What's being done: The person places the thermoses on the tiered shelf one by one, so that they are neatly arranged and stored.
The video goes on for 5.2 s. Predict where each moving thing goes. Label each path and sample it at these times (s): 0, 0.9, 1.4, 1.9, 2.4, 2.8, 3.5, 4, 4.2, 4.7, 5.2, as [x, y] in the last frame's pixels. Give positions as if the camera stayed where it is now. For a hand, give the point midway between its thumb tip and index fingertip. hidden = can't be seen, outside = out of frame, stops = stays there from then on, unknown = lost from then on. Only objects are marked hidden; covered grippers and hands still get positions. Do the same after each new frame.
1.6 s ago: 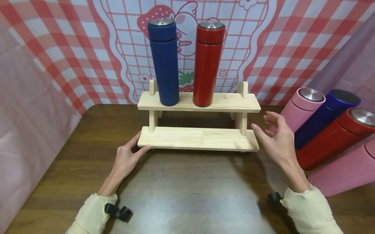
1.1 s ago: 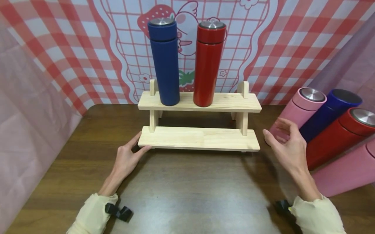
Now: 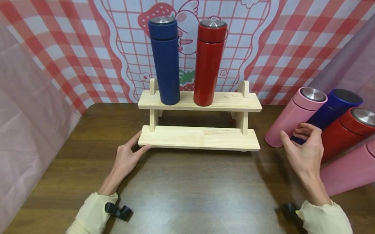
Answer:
pink thermos: [296, 115] [296, 115] [296, 114] [296, 114] [295, 115] [294, 115] [294, 113] [296, 109] [296, 108] [296, 104] [297, 99]
right hand: [293, 127] [296, 122] [295, 120] [295, 120] [294, 119] [294, 120] [294, 118] [295, 115] [295, 114] [295, 111] [294, 106]

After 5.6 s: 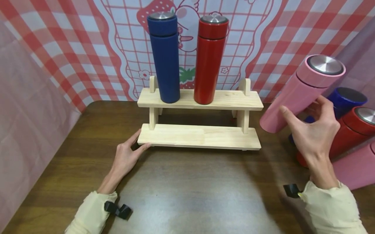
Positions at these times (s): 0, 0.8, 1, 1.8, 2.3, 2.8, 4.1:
pink thermos: [301, 92] [299, 82] [298, 80] [291, 72] [281, 69] [270, 65] [250, 59]
right hand: [297, 100] [295, 90] [294, 88] [288, 80] [279, 76] [270, 71] [252, 63]

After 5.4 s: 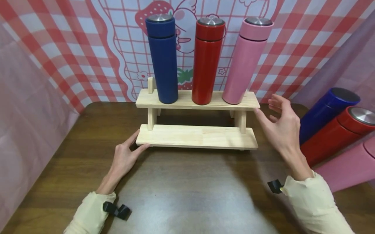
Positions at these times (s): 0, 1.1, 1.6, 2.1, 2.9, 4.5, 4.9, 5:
right hand: [266, 102] [290, 146] [306, 160] [329, 173] [358, 178] unknown

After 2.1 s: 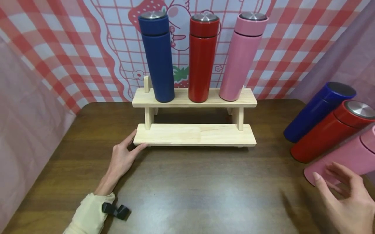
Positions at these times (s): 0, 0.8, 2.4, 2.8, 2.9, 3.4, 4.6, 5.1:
pink thermos: [347, 157] [347, 157] hidden hidden hidden [331, 149] [289, 134] [271, 132]
right hand: [326, 167] [354, 172] unknown

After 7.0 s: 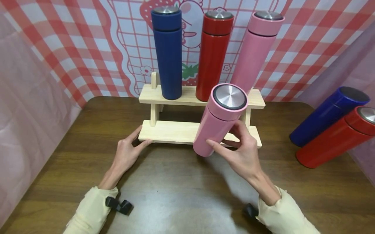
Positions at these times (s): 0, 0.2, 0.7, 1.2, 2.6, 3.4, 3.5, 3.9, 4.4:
pink thermos: [219, 121] [212, 119] [196, 116] [185, 112] [165, 108] stops
right hand: [219, 132] [214, 130] [201, 126] [189, 121] [172, 114] [189, 121] [193, 123] [206, 128] [222, 133]

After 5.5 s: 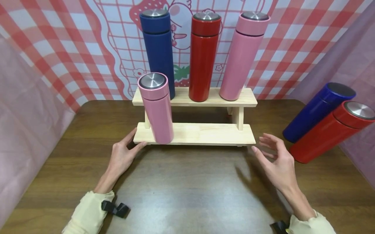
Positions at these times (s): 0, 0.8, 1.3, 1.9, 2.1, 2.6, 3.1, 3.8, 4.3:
red thermos: [329, 132] [329, 132] [329, 132] [329, 132] [329, 132] [327, 131] [327, 131] [326, 132] [322, 126]
right hand: [261, 141] [296, 149] [316, 153] [326, 148] [327, 143] [323, 139] [324, 139] [321, 141] [314, 136]

